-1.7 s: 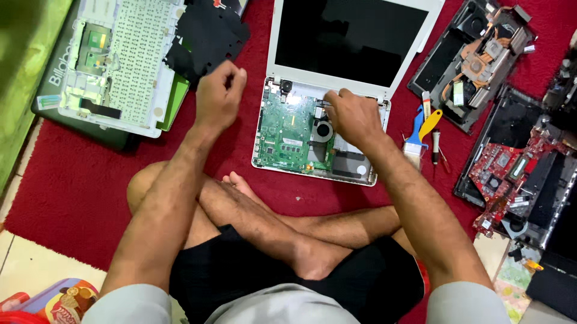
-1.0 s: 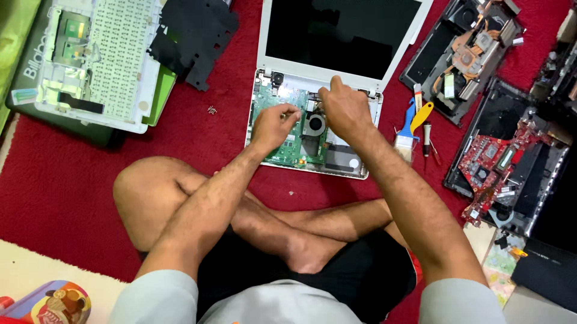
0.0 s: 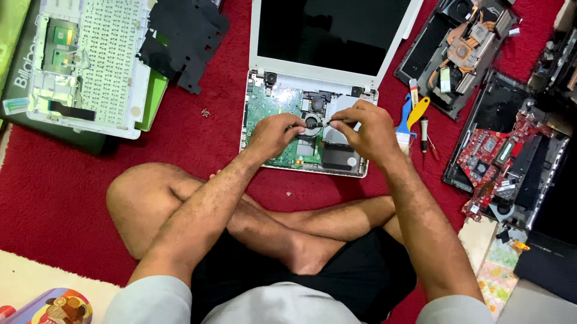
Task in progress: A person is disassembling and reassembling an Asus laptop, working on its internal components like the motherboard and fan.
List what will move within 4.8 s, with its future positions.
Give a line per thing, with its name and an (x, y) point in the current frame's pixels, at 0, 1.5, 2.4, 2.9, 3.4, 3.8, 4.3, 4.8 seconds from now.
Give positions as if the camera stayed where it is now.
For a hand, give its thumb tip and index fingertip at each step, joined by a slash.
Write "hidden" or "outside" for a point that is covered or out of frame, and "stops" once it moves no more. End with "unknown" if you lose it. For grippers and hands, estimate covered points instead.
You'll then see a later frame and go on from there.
black and silver precision screwdriver: (335, 121) (332, 107) (337, 111) (332, 113) (329, 109) (330, 108) (329, 109) (337, 107)
left hand: (303, 128)/(305, 125) (239, 67)/(245, 66) (215, 96)/(210, 95) (206, 69)/(205, 83) (259, 104)/(258, 99) (267, 111)/(267, 113) (274, 117)/(272, 121) (276, 117)/(273, 122)
right hand: (336, 124)/(333, 119) (332, 112)/(332, 95) (333, 113)/(333, 101) (339, 118)/(327, 89) (327, 111)/(329, 103) (334, 113)/(330, 98) (329, 112)/(331, 105) (330, 119)/(332, 111)

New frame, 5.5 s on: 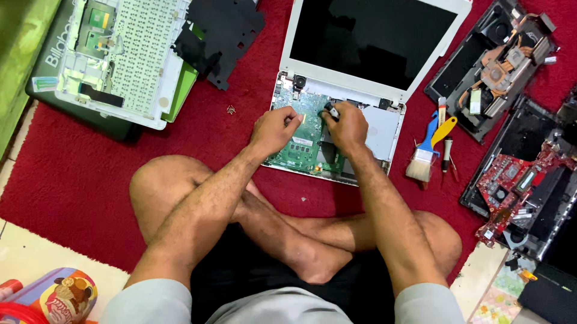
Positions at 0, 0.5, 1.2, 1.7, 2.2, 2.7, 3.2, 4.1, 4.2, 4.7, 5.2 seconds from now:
black and silver precision screwdriver: (334, 112) (336, 113) (335, 114) (335, 116) (334, 117) (337, 120) (334, 118) (365, 150) (369, 153) (369, 163) (346, 179)
left hand: (301, 120)/(298, 124) (301, 121)/(299, 125) (302, 122)/(300, 126) (302, 123)/(300, 126) (303, 122)/(299, 126) (301, 121)/(300, 126) (300, 126)/(299, 130) (321, 146)/(322, 143) (322, 150)/(323, 146) (321, 160)/(321, 156) (302, 190)/(318, 162)
right hand: (323, 116)/(328, 113) (325, 116)/(327, 113) (326, 118)/(328, 117) (325, 118)/(328, 114) (324, 120)/(328, 114) (325, 124)/(325, 115) (323, 121)/(324, 118) (360, 142)/(366, 140) (366, 145)/(372, 146) (366, 156)/(375, 155) (338, 177)/(345, 171)

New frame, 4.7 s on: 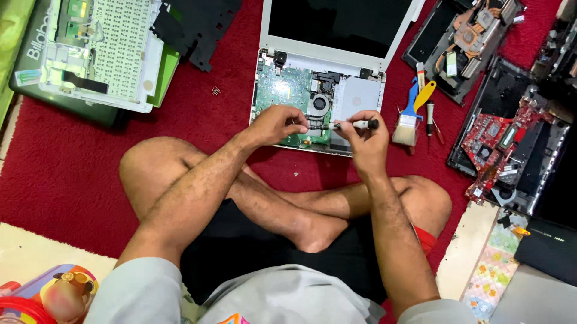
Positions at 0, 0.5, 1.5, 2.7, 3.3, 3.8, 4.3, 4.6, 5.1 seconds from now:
black and silver precision screwdriver: (353, 125) (333, 143) (311, 145) hidden hidden hidden hidden hidden (314, 171)
left hand: (307, 130)/(308, 127) (293, 163)/(306, 135) (288, 158)/(306, 143) (285, 154)/(295, 141) (279, 132)/(293, 111) (279, 130)/(292, 111) (281, 133)/(294, 113) (279, 130)/(293, 111) (190, 55)/(175, 56)
right hand: (350, 118)/(358, 117) (325, 141)/(331, 134) (310, 147)/(309, 147) (301, 146)/(301, 145) (304, 147)/(296, 133) (300, 146)/(303, 141) (307, 155)/(288, 130) (308, 148)/(308, 147) (320, 171)/(319, 163)

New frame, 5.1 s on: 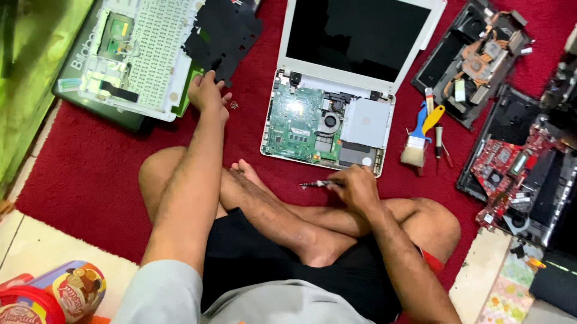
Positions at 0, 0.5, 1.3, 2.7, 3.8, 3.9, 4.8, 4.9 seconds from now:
black and silver precision screwdriver: (321, 184) (319, 185) (320, 187) (331, 163) (351, 141) (352, 141) (357, 104) (355, 103)
black plastic insulating sheet: (222, 38) (232, 31) (267, 112) (231, 38) stops
left hand: (213, 71)/(199, 72) (216, 52)/(212, 54) (253, 107)/(259, 111) (242, 86)/(239, 87) (314, 130)/(317, 129) (314, 133)/(316, 132) (305, 154)/(311, 126) (305, 153)/(311, 126)
right hand: (327, 185)/(326, 177) (328, 167)/(328, 160) (327, 194)/(326, 185) (330, 167)/(327, 163) (355, 144)/(355, 139) (356, 144)/(355, 140) (356, 108)/(355, 107) (355, 108)/(354, 107)

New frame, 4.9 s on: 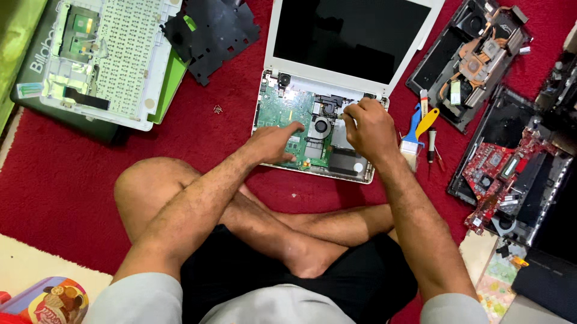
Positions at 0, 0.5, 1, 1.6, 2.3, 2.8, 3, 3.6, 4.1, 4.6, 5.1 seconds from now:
black and silver precision screwdriver: (347, 112) (342, 109) (335, 104) (335, 108) (338, 104) (337, 103) (335, 105) (331, 103) (322, 101) (342, 138) (333, 118)
black plastic insulating sheet: (210, 35) (210, 35) (210, 35) (210, 35) (218, 31) (219, 21) (218, 24) (246, 49) (272, 137) (277, 57) (287, 120)
left hand: (293, 160)/(300, 131) (294, 160)/(299, 132) (294, 158)/(299, 130) (262, 85)/(251, 67) (211, 61)/(204, 53) (216, 45)/(218, 44) (211, 49)/(213, 46) (209, 63)/(212, 59) (254, 116)/(258, 97) (258, 76)/(246, 56) (258, 86)/(269, 90)
right hand: (346, 115)/(345, 114) (341, 112)/(341, 112) (334, 107)/(334, 99) (335, 107)/(335, 102) (336, 120)/(329, 86) (336, 107)/(339, 97) (333, 110)/(335, 95) (339, 109)/(331, 91) (335, 115)/(326, 99) (321, 126)/(330, 121) (311, 118)/(320, 108)

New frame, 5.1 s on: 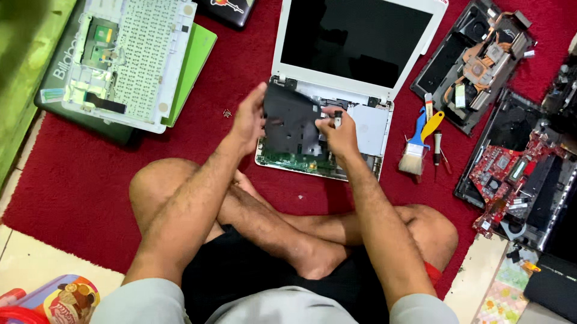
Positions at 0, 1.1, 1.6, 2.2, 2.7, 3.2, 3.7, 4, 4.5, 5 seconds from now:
black and silver precision screwdriver: (337, 120) (327, 129) (329, 128) (353, 121) (413, 141) (402, 145) (402, 165) stops
black plastic insulating sheet: (292, 121) (290, 133) (293, 132) (294, 130) (294, 129) (290, 136) stops
white laptop keyboard top case: (129, 59) (129, 59) (129, 59) (129, 59) (129, 59) (129, 59) (118, 45) (101, 40) (262, 28) (365, 58)
left hand: (264, 89)/(275, 93) (269, 118)/(273, 98) (285, 135)/(291, 109) (296, 145)/(298, 115) (298, 156)/(309, 130) (209, 82)/(201, 71) (125, 85)/(128, 95) (113, 83)/(107, 81) (192, 87)/(185, 74) (273, 69)/(266, 43)
right hand: (316, 120)/(324, 110) (311, 138)/(314, 131) (311, 139)/(316, 131) (339, 141)/(343, 117) (391, 148)/(407, 133) (384, 151)/(399, 134) (390, 148)/(402, 135) (389, 149)/(399, 137) (402, 128)/(408, 109) (403, 114)/(422, 103)

